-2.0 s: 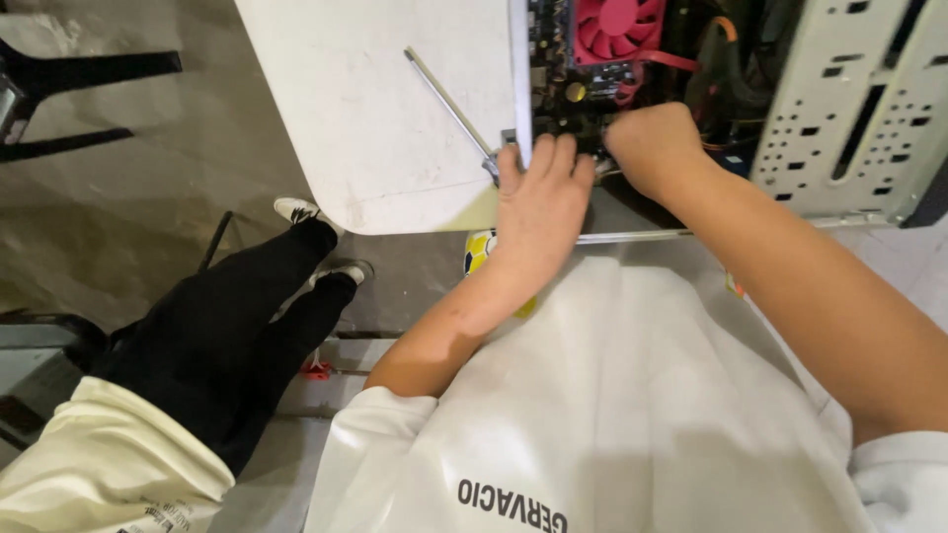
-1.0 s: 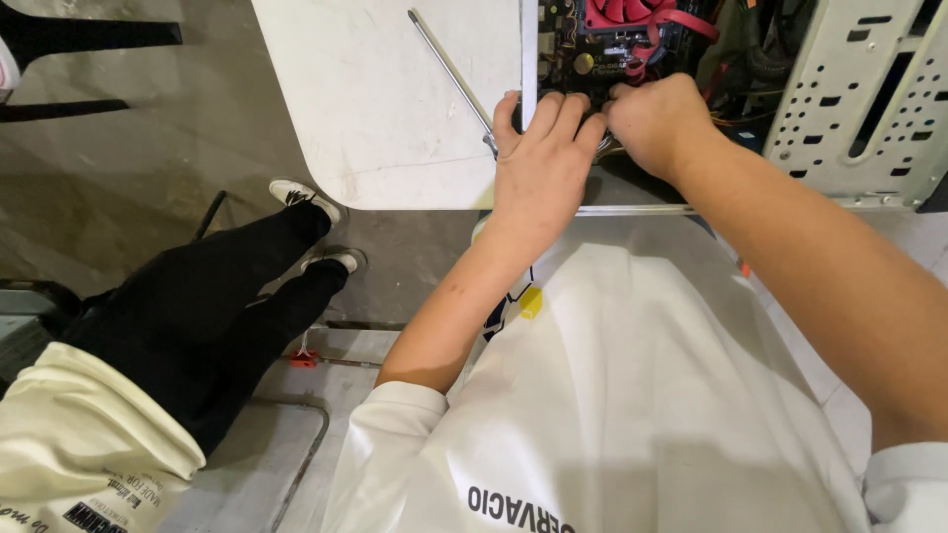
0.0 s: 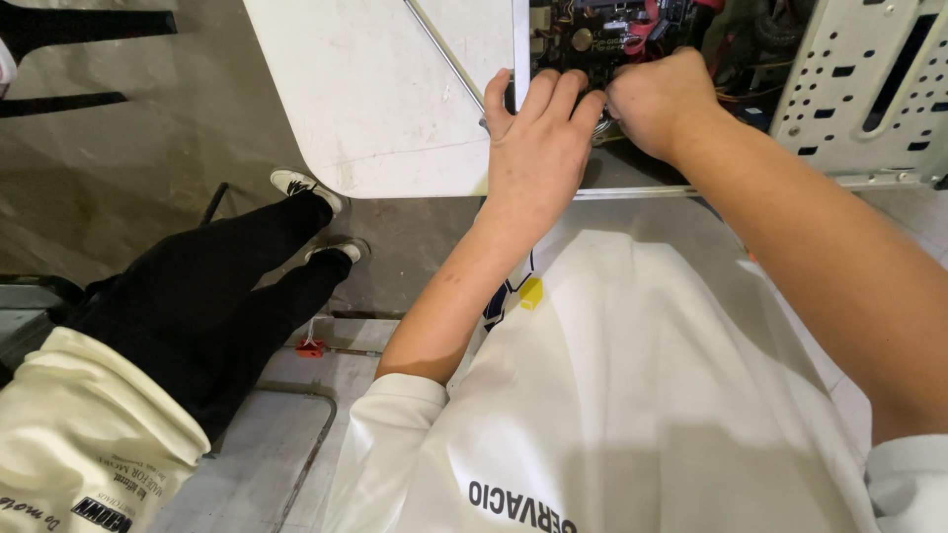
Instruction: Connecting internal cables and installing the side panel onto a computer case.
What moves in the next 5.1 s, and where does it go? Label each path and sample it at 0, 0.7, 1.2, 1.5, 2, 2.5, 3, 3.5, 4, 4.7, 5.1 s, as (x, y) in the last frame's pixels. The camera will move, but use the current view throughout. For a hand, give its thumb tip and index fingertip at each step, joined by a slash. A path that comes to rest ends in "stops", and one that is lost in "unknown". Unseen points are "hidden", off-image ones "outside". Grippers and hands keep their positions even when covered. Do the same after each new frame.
thin multicolored wire bundle with connector: (604, 127) (606, 125) (612, 124) (611, 119) (614, 113) (613, 111) (612, 122) (615, 113) (619, 103) (607, 97) (602, 97)
left hand: (559, 118)/(588, 100) (572, 112)/(592, 97) (595, 107)/(606, 93) (594, 106)/(606, 91) (590, 105)/(601, 89) (588, 100)/(605, 91) (578, 106)/(601, 87) (572, 91)/(594, 80) (574, 87)/(596, 75) (585, 96)/(598, 78) (572, 87)/(596, 77)
right hand: (630, 104)/(636, 112) (632, 92)/(628, 106) (668, 119)/(646, 113) (667, 115)/(643, 124) (637, 120)/(625, 119) (641, 102)/(621, 102) (671, 128)/(629, 116) (670, 130)/(634, 140) (643, 106)/(651, 114) (640, 103)/(629, 105) (634, 118)/(626, 122)

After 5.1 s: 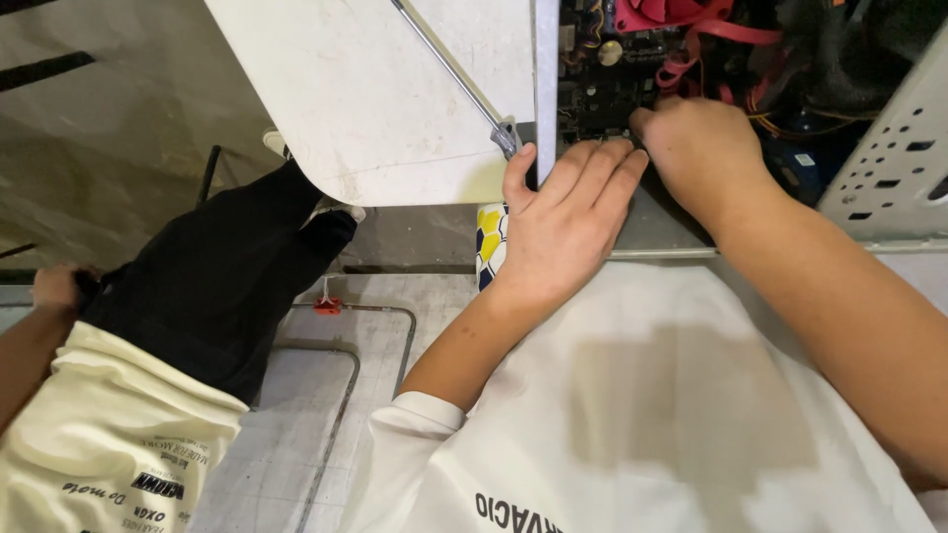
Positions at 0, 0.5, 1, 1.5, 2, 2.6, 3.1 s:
left hand: (605, 166)/(632, 152) (610, 161)/(635, 150) (606, 163)/(634, 154) (604, 161)/(633, 152) (602, 165)/(633, 154) (623, 158)/(645, 126) (623, 134)/(651, 94)
right hand: (666, 142)/(656, 145) (660, 143)/(654, 155) (668, 146)/(660, 146) (661, 149)/(658, 132) (653, 149)/(651, 156) (684, 164)/(653, 140) (668, 176)/(665, 120)

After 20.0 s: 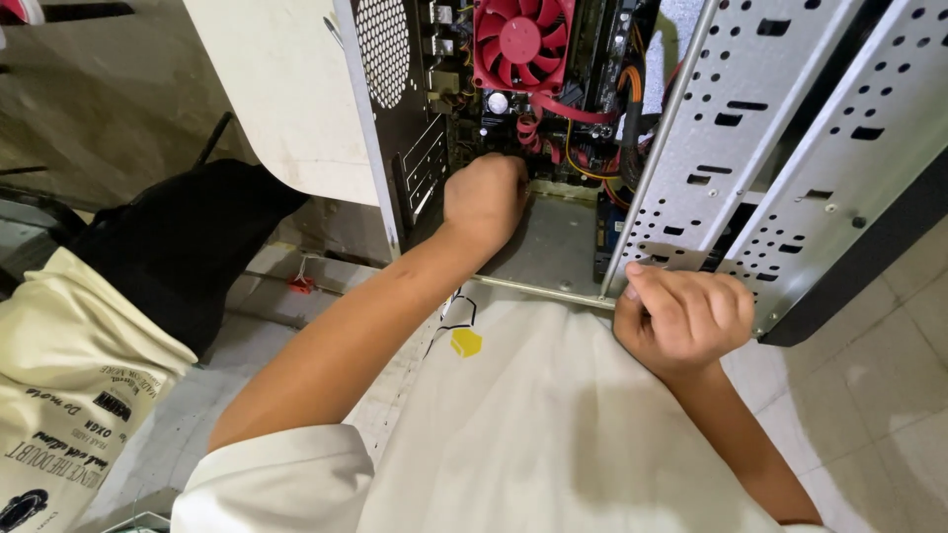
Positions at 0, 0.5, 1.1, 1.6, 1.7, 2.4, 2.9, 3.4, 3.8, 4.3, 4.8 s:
left hand: (517, 185)/(517, 182) (517, 188)/(515, 197) (513, 188)/(512, 194) (511, 187)/(513, 193) (511, 186)/(513, 193) (507, 178)/(508, 188) (496, 173)/(499, 169) (282, 180)/(291, 162) (157, 58)/(150, 31) outside outside
right hand: (644, 281)/(633, 266) (644, 281)/(634, 268) (638, 283)/(628, 270) (636, 281)/(627, 269) (637, 282)/(627, 269) (637, 283)/(627, 270) (636, 285)/(625, 272) (637, 278)/(631, 260) (605, 319)/(619, 292) (575, 319)/(601, 282) (595, 308)/(620, 275)

